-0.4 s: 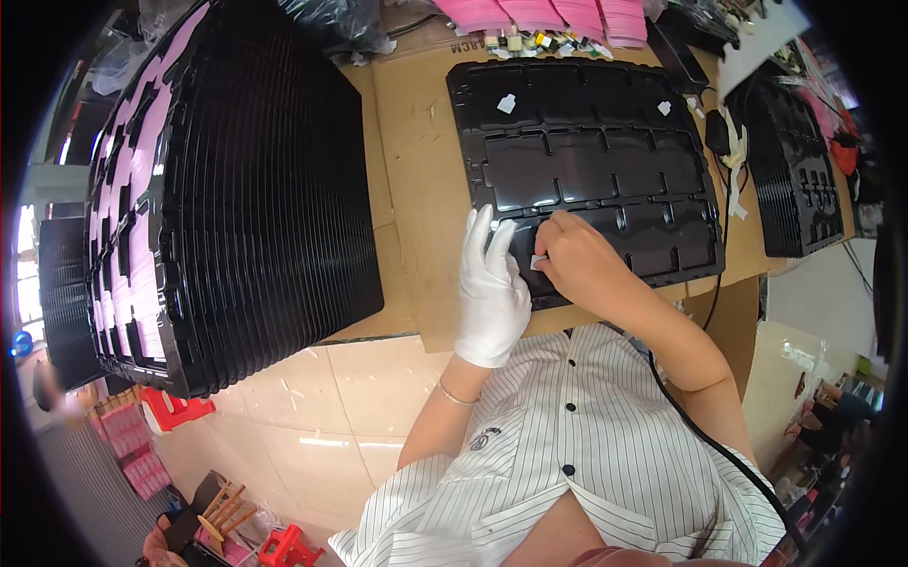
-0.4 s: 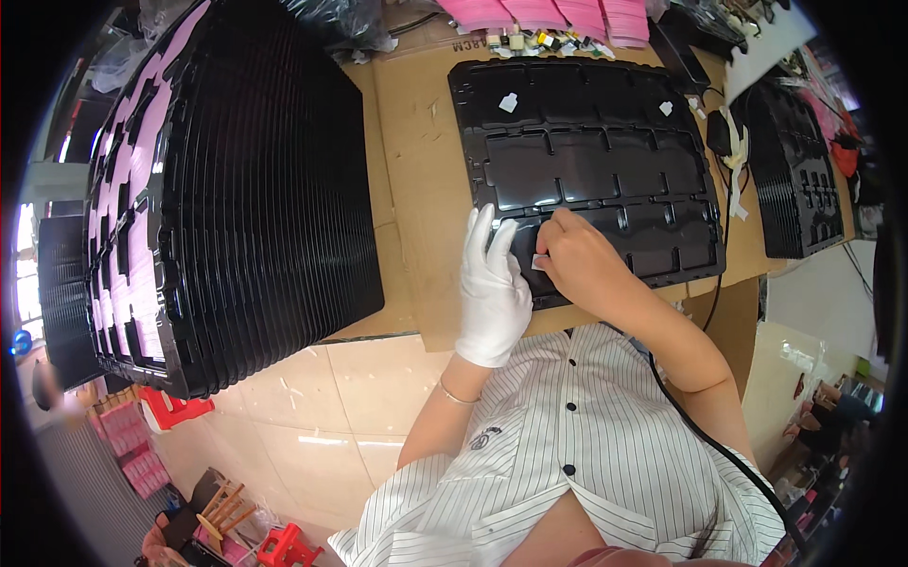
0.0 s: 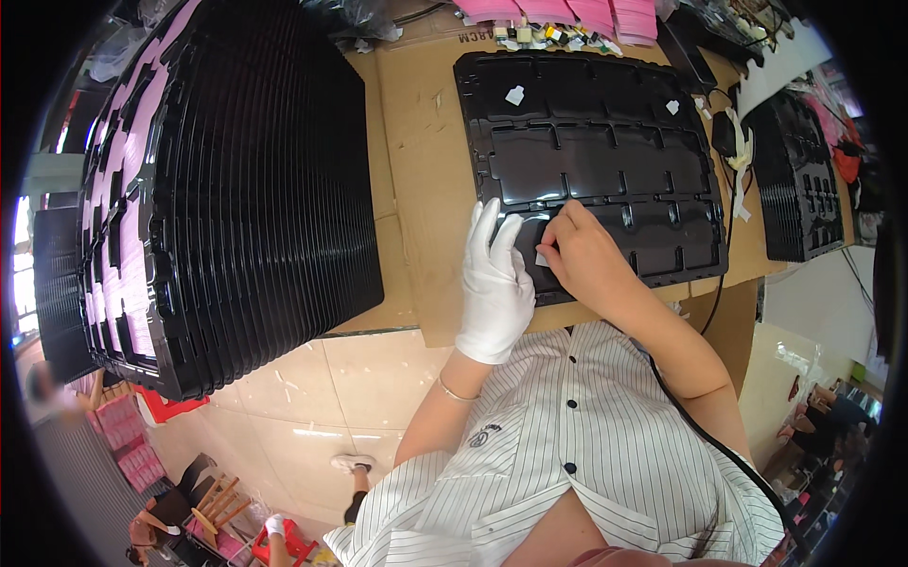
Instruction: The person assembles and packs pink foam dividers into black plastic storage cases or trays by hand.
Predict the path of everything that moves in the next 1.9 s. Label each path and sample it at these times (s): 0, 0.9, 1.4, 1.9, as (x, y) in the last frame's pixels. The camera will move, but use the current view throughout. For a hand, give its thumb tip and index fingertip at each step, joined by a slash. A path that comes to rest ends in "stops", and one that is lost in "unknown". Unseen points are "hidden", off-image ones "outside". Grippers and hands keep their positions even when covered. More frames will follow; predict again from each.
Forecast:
small white tape backing piece: (543, 257) (554, 84) (533, 85) hidden
right hand: (547, 248)/(553, 241) (535, 86)/(530, 79) (516, 96)/(526, 94) (515, 90)/(523, 90)

